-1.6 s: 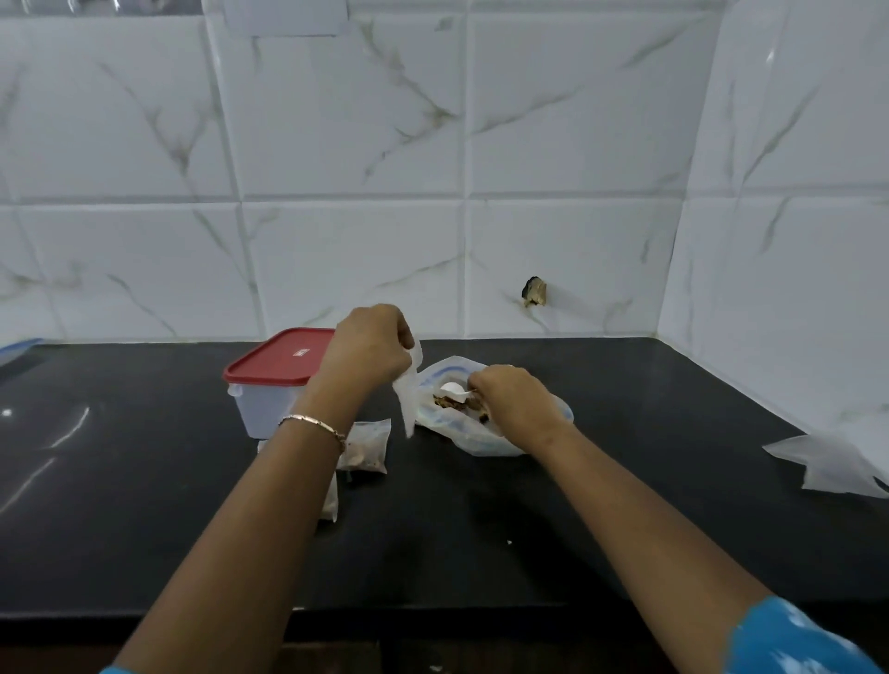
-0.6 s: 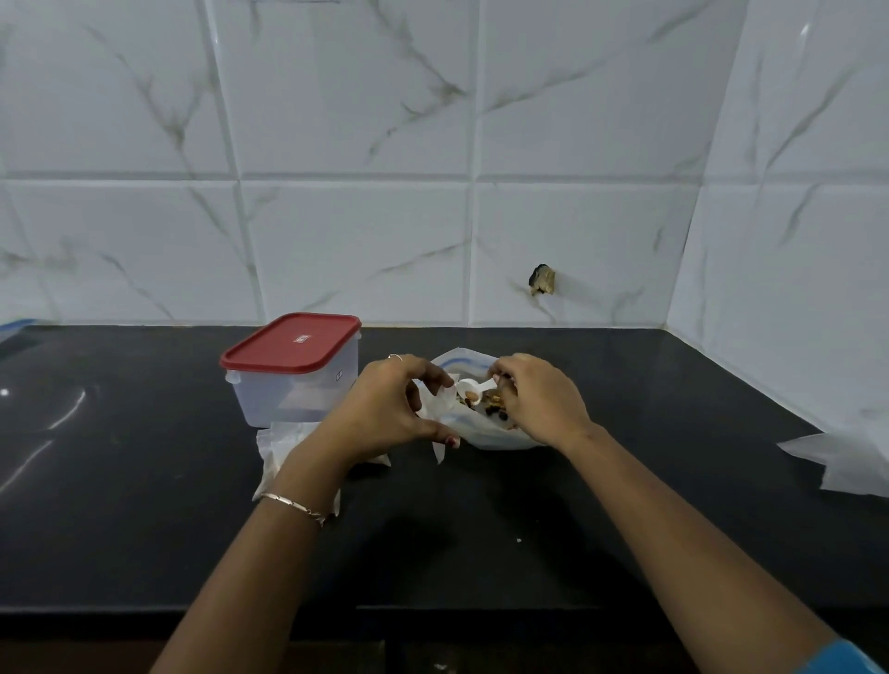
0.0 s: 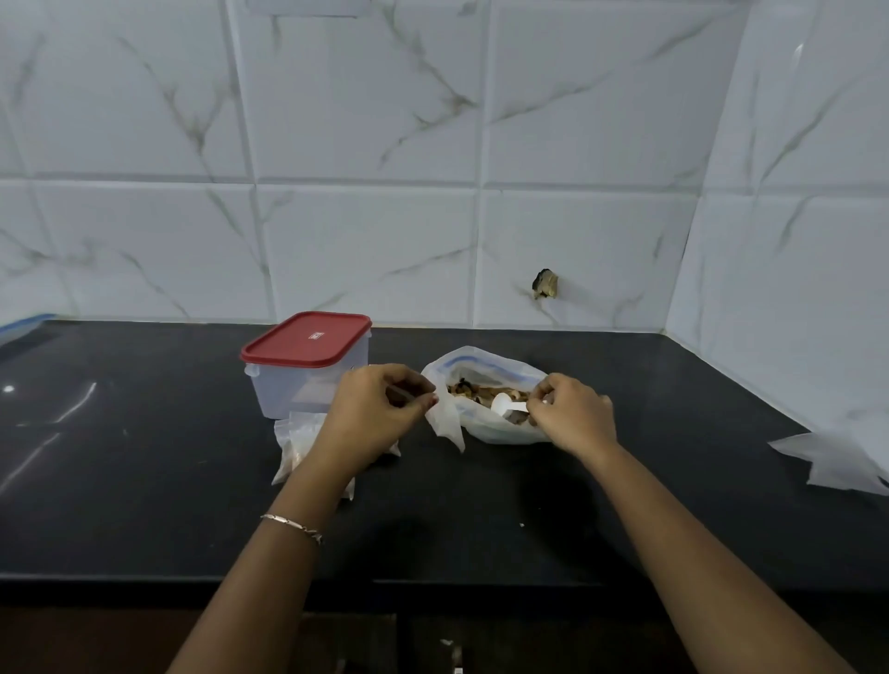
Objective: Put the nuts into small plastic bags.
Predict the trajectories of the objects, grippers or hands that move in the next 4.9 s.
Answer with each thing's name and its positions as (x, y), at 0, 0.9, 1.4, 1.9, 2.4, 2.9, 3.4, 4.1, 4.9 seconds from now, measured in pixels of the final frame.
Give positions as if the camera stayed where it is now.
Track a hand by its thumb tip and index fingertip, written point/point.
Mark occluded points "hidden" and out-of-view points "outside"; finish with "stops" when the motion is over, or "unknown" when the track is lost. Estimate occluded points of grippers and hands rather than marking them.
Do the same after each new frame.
small clear plastic bag: (444, 417) (444, 425) (436, 432) (434, 424) (427, 404) (438, 409) (449, 426) (446, 437) (458, 430)
white plastic spoon: (513, 406) hidden hidden (533, 425) (529, 423) (501, 390) (475, 389) (499, 406) (491, 422)
left hand: (435, 398)/(435, 388) (423, 385)/(414, 360) (469, 472)/(488, 401) (470, 433)/(452, 395) (462, 414)/(436, 381) (460, 418)/(434, 377) (455, 441)/(451, 409) (460, 453)/(447, 435) (474, 448)/(473, 426)
right hand: (535, 394)/(532, 396) (467, 423)/(459, 412) (471, 434)/(460, 434) (552, 397)/(540, 374) (549, 430)/(548, 428) (523, 384)/(514, 383) (493, 399)/(475, 383) (521, 400)/(501, 394) (503, 425)/(488, 417)

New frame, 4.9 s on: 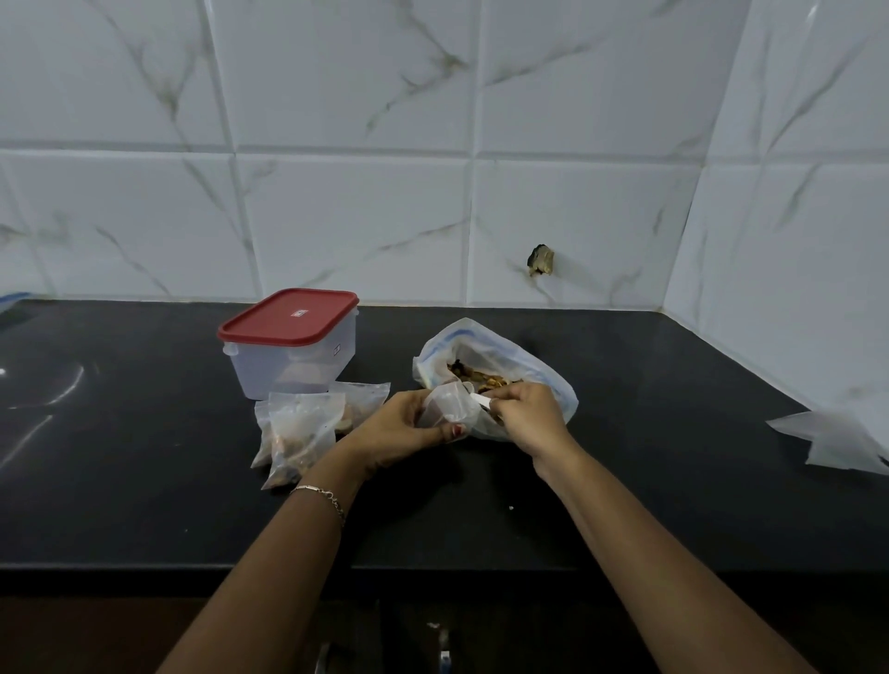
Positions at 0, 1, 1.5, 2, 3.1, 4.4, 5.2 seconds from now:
small clear plastic bag: (447, 410) (430, 405) (424, 405) (419, 403) (433, 415) (458, 424) (459, 434)
white plastic spoon: (482, 402) (497, 356) (462, 372) (438, 368) (528, 369) (507, 394) (493, 406)
left hand: (463, 429)/(462, 406) (451, 408)/(435, 380) (451, 401)/(435, 378) (441, 386)/(430, 370) (466, 428)/(443, 385) (477, 439)/(473, 412) (476, 449)/(477, 427)
right hand: (495, 405)/(478, 397) (526, 364)/(506, 361) (489, 359)/(464, 360) (468, 363)/(440, 338) (553, 368)/(538, 359) (523, 378)/(502, 385) (510, 394)/(488, 388)

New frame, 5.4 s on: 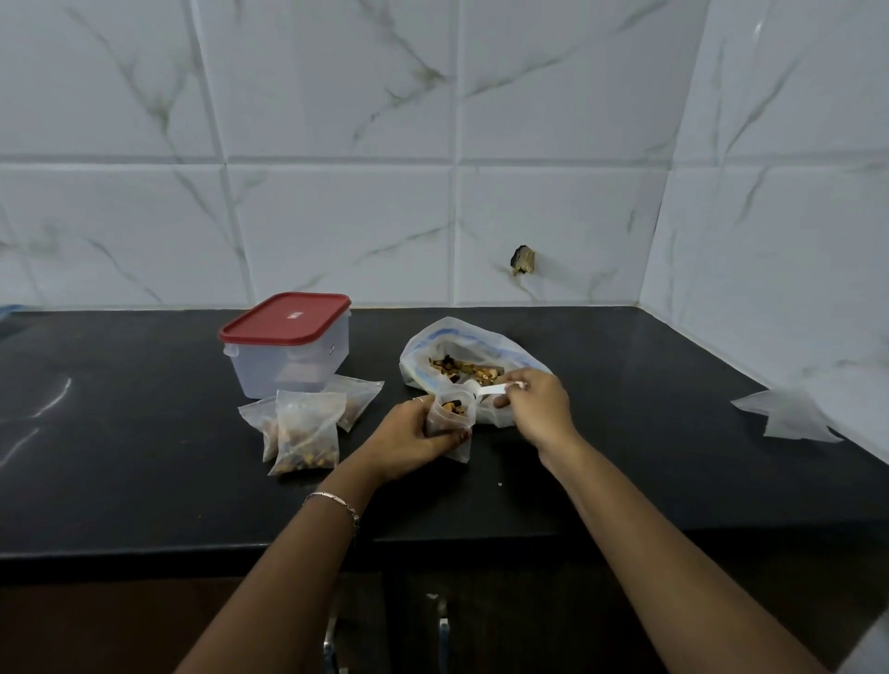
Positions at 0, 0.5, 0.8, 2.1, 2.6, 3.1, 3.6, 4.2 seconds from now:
white plastic spoon: (492, 389) (503, 378) (500, 354) (516, 360) (526, 391) hidden hidden hidden
left hand: (466, 433)/(466, 410) (462, 412)/(460, 393) (463, 412)/(457, 389) (461, 404)/(453, 376) (461, 406)/(453, 379) (448, 406)/(445, 391) (412, 404)/(407, 393) (419, 420)/(412, 410)
right hand: (514, 387)/(497, 380) (533, 389)/(516, 382) (538, 364)/(518, 357) (550, 357)/(536, 349) (542, 387)/(547, 377) (464, 398)/(454, 398) (469, 399)/(457, 400) (478, 381)/(455, 382)

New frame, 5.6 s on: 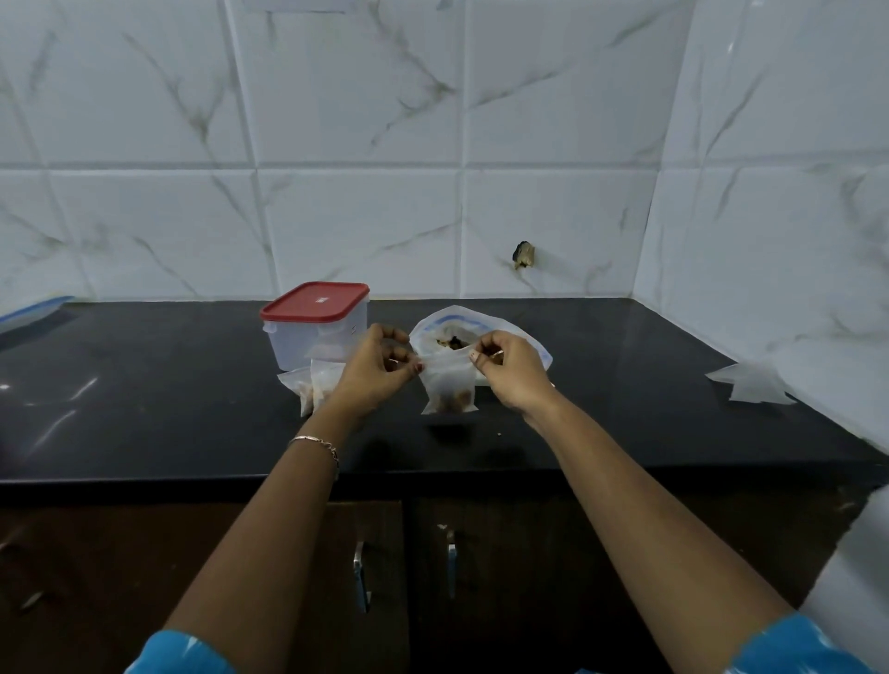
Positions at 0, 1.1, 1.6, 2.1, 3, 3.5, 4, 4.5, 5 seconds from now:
small clear plastic bag: (449, 382) (451, 389) (450, 395) (415, 378) (346, 386) (338, 391) stops
small clear plastic bag: (758, 386) (758, 386) (758, 386) (758, 386) (758, 386) (758, 386) (758, 386) (742, 390) (590, 363)
left hand: (420, 364)/(407, 341) (445, 358)/(439, 359) (445, 364)/(440, 364) (391, 351)/(392, 357) (322, 372)/(311, 363) (416, 350)/(401, 332) (622, 405)/(619, 389) (625, 402)/(621, 393) (554, 333)/(562, 354)
right hand: (472, 352)/(470, 352) (456, 357)/(458, 352) (449, 362)/(458, 362) (438, 351)/(439, 349) (387, 371)/(387, 369) (509, 361)/(511, 365) (732, 400)/(742, 378) (742, 393)/(742, 383) (617, 377)/(626, 370)

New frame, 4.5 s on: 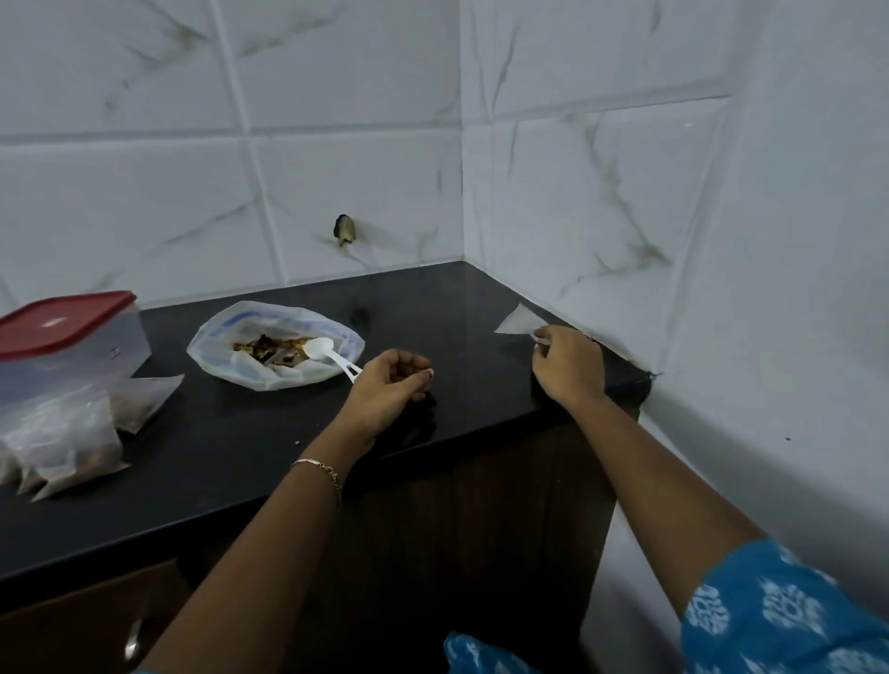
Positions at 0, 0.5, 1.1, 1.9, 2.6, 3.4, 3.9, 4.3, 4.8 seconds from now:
small clear plastic bag: (540, 338) (375, 345) (234, 390) (212, 406) (204, 426) (202, 407) (198, 402) (215, 376) (250, 388)
white plastic spoon: (335, 357) (335, 357) (335, 357) (335, 357) hidden hidden (331, 360) (332, 363) (315, 334)
left hand: (430, 375)/(428, 366) (329, 319)/(344, 341) (193, 381)/(200, 389) (183, 393)/(170, 407) (177, 389)/(163, 412) (245, 427)/(214, 368) (225, 395)/(186, 351) (233, 367)/(209, 348) (259, 386)/(261, 357)
right hand: (538, 341)/(539, 331) (402, 355)/(404, 347) (260, 416)/(260, 389) (209, 380)/(216, 400) (204, 381)/(225, 396) (194, 409)/(215, 397) (337, 375)/(355, 364) (347, 360)/(351, 362) (320, 329)/(326, 334)

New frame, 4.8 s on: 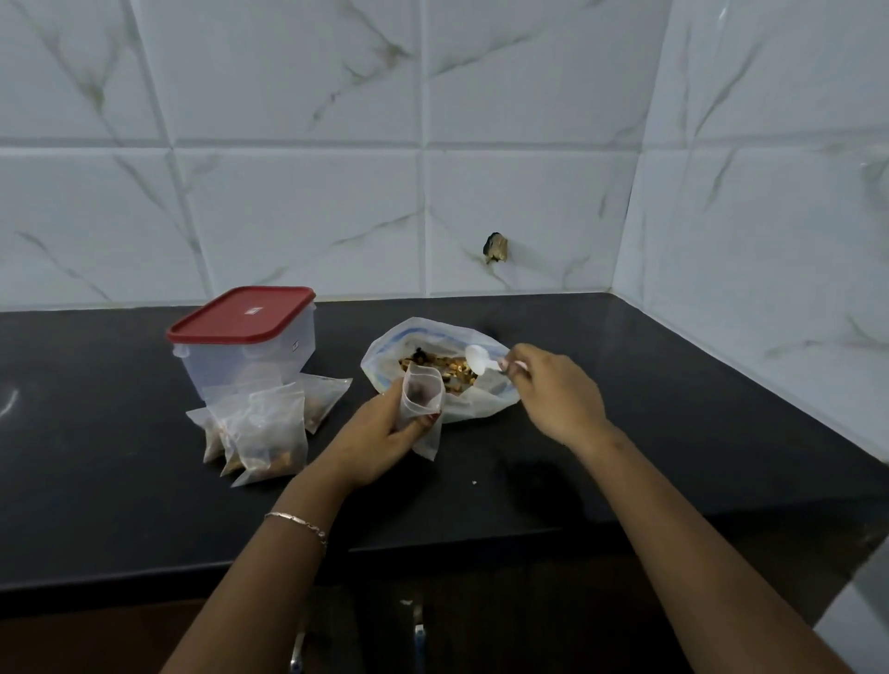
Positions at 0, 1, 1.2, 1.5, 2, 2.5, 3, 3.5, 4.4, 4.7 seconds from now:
small clear plastic bag: (422, 409) (425, 428) (422, 423) (408, 408) (386, 376) (386, 375) (393, 374) (407, 367) (400, 391) (398, 394)
white plastic spoon: (492, 363) (469, 374) (482, 371) (480, 374) (476, 378) (472, 375) (472, 387) (481, 397) (452, 389) (469, 389)
left hand: (438, 411)/(438, 378) (423, 439)/(431, 416) (420, 432)/(431, 408) (417, 415)/(418, 395) (405, 377)/(392, 360) (403, 381)/(394, 369) (414, 379)/(410, 365) (430, 370)/(437, 358) (414, 395)/(412, 378) (406, 400)/(397, 378)
right hand: (503, 359)/(504, 364) (485, 365)/(470, 361) (498, 366)/(485, 363) (490, 379)/(481, 364) (491, 372)/(482, 368) (484, 395)/(472, 380) (492, 387)/(475, 378) (495, 396)/(473, 385) (474, 398)/(456, 385) (490, 396)/(468, 390)

